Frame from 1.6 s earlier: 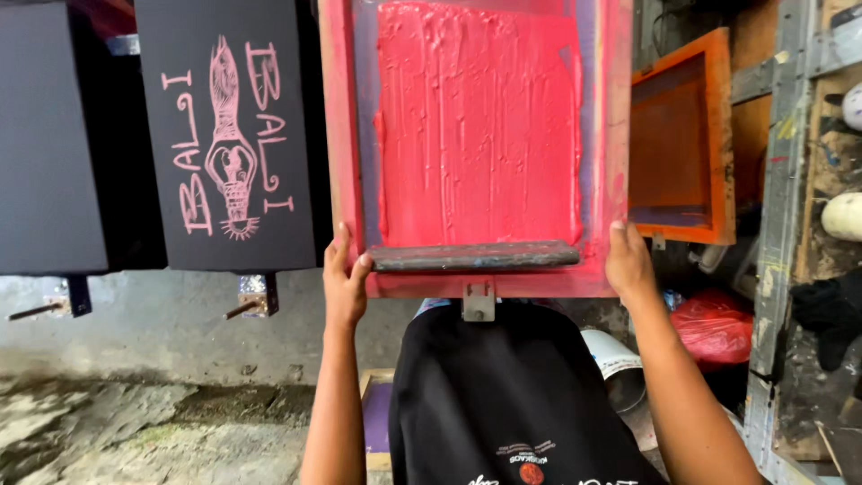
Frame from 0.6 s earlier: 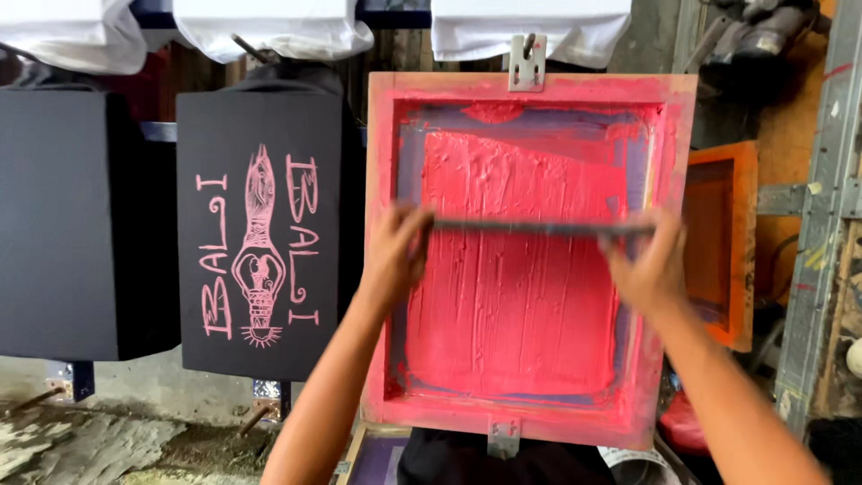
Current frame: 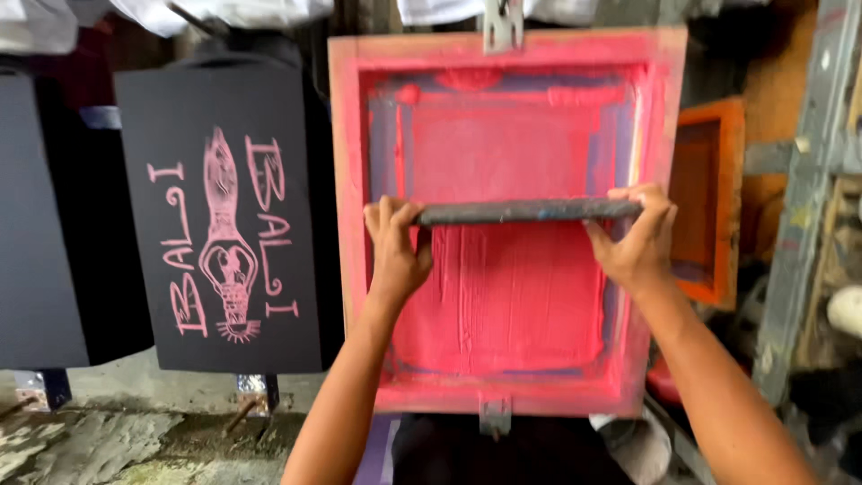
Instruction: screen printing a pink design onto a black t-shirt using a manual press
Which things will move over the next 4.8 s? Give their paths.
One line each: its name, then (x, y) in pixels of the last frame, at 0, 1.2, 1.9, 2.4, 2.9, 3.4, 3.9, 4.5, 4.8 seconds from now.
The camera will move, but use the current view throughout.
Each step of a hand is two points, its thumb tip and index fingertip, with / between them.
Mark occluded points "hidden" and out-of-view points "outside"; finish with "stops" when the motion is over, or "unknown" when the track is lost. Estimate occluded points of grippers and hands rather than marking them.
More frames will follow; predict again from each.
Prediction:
pink wooden screen printing frame: (501, 226) (499, 218) (497, 247) (499, 245) (499, 241) (497, 258) (499, 251) (519, 256) (519, 256)
dark squeegee: (523, 212) (513, 370) (534, 417) (511, 209) (515, 250) (505, 397) (504, 408) (485, 421) (495, 410)
left hand: (426, 227)/(423, 211) (492, 413)/(480, 429) (502, 459)/(498, 480) (500, 454)/(495, 481) (489, 447)/(465, 467) (387, 406)/(350, 376) (397, 436)/(367, 400) outside outside
right hand: (575, 218)/(625, 195) (511, 383)/(503, 358) (521, 435)/(509, 404) (499, 230)/(501, 216) (506, 263)/(492, 233) (494, 416)/(489, 409) (507, 435)/(488, 408) (580, 462)/(580, 425) (839, 430)/(831, 421)

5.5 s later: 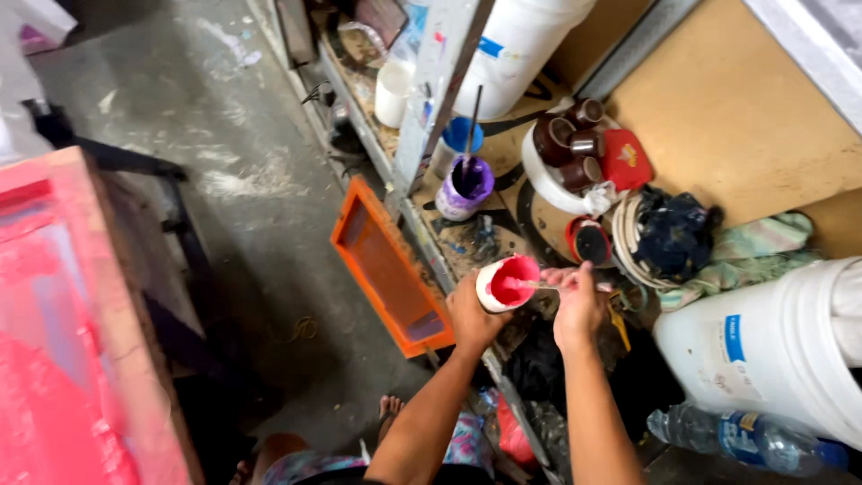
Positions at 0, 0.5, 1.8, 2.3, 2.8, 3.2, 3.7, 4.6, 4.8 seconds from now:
white jar of pink ink: (506, 284) (262, 368) outside outside outside outside outside outside outside
thin ink spatula stick: (559, 284) (276, 301) outside outside (94, 241) (76, 228) outside (44, 248) outside
left hand: (512, 311)/(482, 274) (302, 402)/(161, 363) outside outside outside outside outside outside outside
right hand: (587, 265)/(563, 289) (242, 222)/(271, 331) outside outside (120, 215)/(110, 231) (115, 195)/(110, 209) outside (75, 209)/(62, 225) outside

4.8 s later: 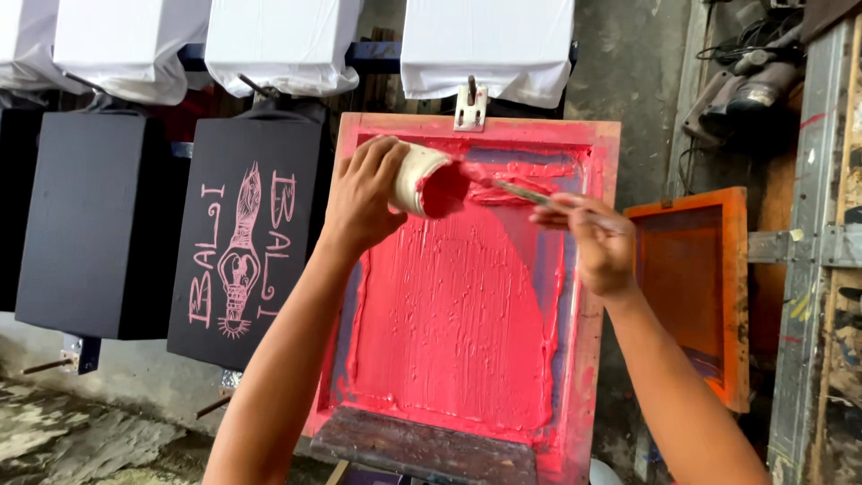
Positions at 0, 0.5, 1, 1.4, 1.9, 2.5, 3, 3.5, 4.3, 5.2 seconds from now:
white jar of pink ink: (426, 181) (409, 165) (370, 170) (410, 185) (375, 165) (409, 185) (428, 166) (401, 180) (399, 169) (427, 244)
thin ink spatula stick: (545, 201) (494, 211) (548, 209) (510, 207) (510, 206) (539, 212) (527, 220) (597, 222) (548, 223) (580, 304)
left hand: (399, 211)/(408, 145) (387, 199)/(406, 144) (341, 197)/(360, 140) (381, 219)/(390, 153) (351, 192)/(379, 144) (384, 216)/(393, 153) (400, 193)/(429, 146) (382, 203)/(394, 148) (380, 197)/(404, 149) (422, 273)/(402, 219)
right hand: (588, 202)/(564, 197) (532, 214)/(507, 209) (591, 207)/(567, 208) (526, 220)/(509, 207) (553, 207)/(530, 208) (591, 216)/(569, 209) (574, 221)/(549, 219) (653, 217)/(624, 218) (591, 226)/(564, 227) (688, 335)/(634, 319)

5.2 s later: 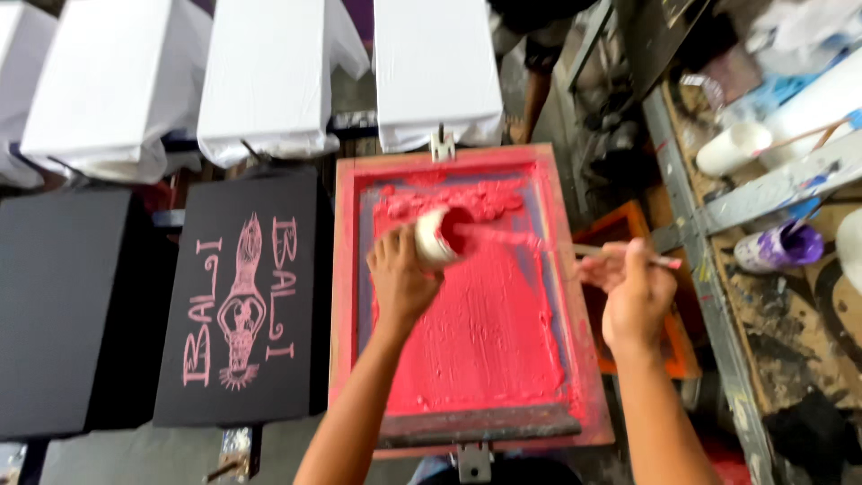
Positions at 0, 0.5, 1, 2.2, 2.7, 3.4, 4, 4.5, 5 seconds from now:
pink wooden screen printing frame: (461, 290) (461, 290) (461, 290) (461, 290) (461, 290) (477, 284) (402, 315) (264, 344) (107, 369)
dark squeegee: (471, 426) (471, 426) (471, 426) (471, 426) (471, 426) (471, 426) (413, 455) (246, 484) outside
white jar of pink ink: (440, 236) (665, 314) (819, 385) hidden (797, 350) (797, 350) (797, 350) hidden hidden
thin ink spatula stick: (568, 248) (766, 310) outside hidden hidden hidden hidden hidden hidden
left hand: (432, 272)/(413, 224) (686, 354)/(654, 281) (808, 412)/(803, 368) (438, 371)/(422, 359) unknown
right hand: (645, 240)/(607, 248) (786, 342)/(786, 314) (759, 407)/(773, 395) unknown

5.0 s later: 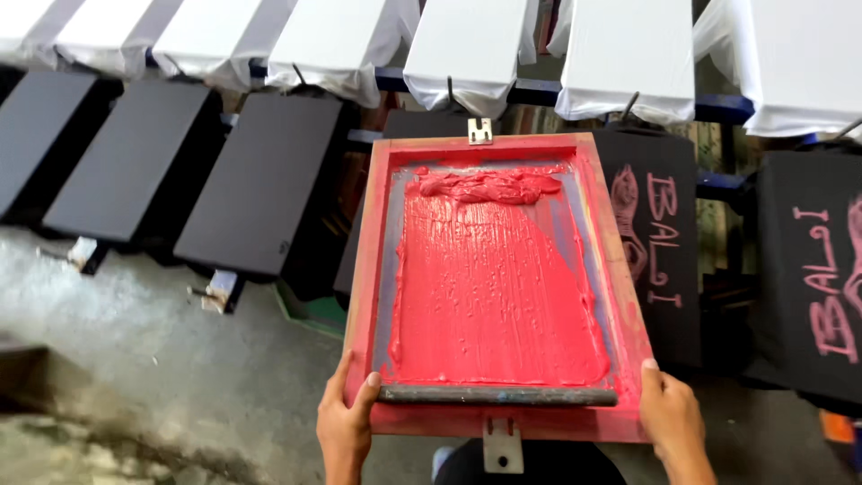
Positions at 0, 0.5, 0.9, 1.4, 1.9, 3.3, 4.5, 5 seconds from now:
pink wooden screen printing frame: (494, 276) (433, 213) (433, 200) (432, 212) stops
dark squeegee: (496, 395) (419, 296) (409, 294) (407, 306) (383, 295) (423, 266) (436, 190) (440, 169)
left hand: (374, 377)/(353, 354) (309, 262)/(300, 255) (317, 258)/(307, 245) (318, 270)/(306, 254) (318, 271)/(293, 245) (358, 266)/(357, 247) (373, 187)/(374, 170) (382, 168)/(381, 153)
right hand: (651, 359)/(643, 401) (555, 298)/(551, 334) (531, 307)/(526, 326) (533, 316)/(531, 334) (424, 316)/(447, 286) (458, 267)/(483, 263) (471, 198)/(501, 184) (471, 172)/(500, 158)

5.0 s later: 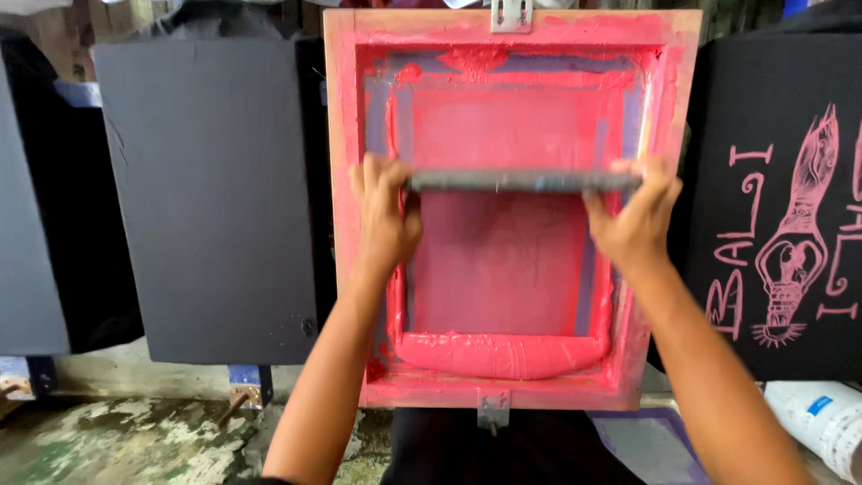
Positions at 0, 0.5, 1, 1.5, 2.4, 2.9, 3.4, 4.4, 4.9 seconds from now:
pink wooden screen printing frame: (505, 213) (505, 213) (505, 213) (504, 203) (505, 226) (503, 220) (503, 225) (501, 234) (521, 205)
dark squeegee: (519, 181) (507, 355) (506, 370) (506, 363) (533, 409) (523, 417) (509, 241) (492, 405) (493, 411)
left hand: (414, 186)/(413, 174) (414, 362)/(418, 360) (411, 375)/(415, 376) (486, 417)/(466, 442) (498, 446)/(496, 472) (497, 443)/(493, 468) (494, 443)/(489, 471) (370, 407)/(331, 369) (391, 397)/(342, 340)
right hand: (577, 184)/(633, 157) (571, 359)/(609, 365) (573, 369)/(604, 380) (545, 372)/(560, 352) (529, 419)/(523, 393) (526, 425)/(515, 397) (508, 250)/(507, 236) (497, 406)/(485, 390) (658, 319)/(650, 331)

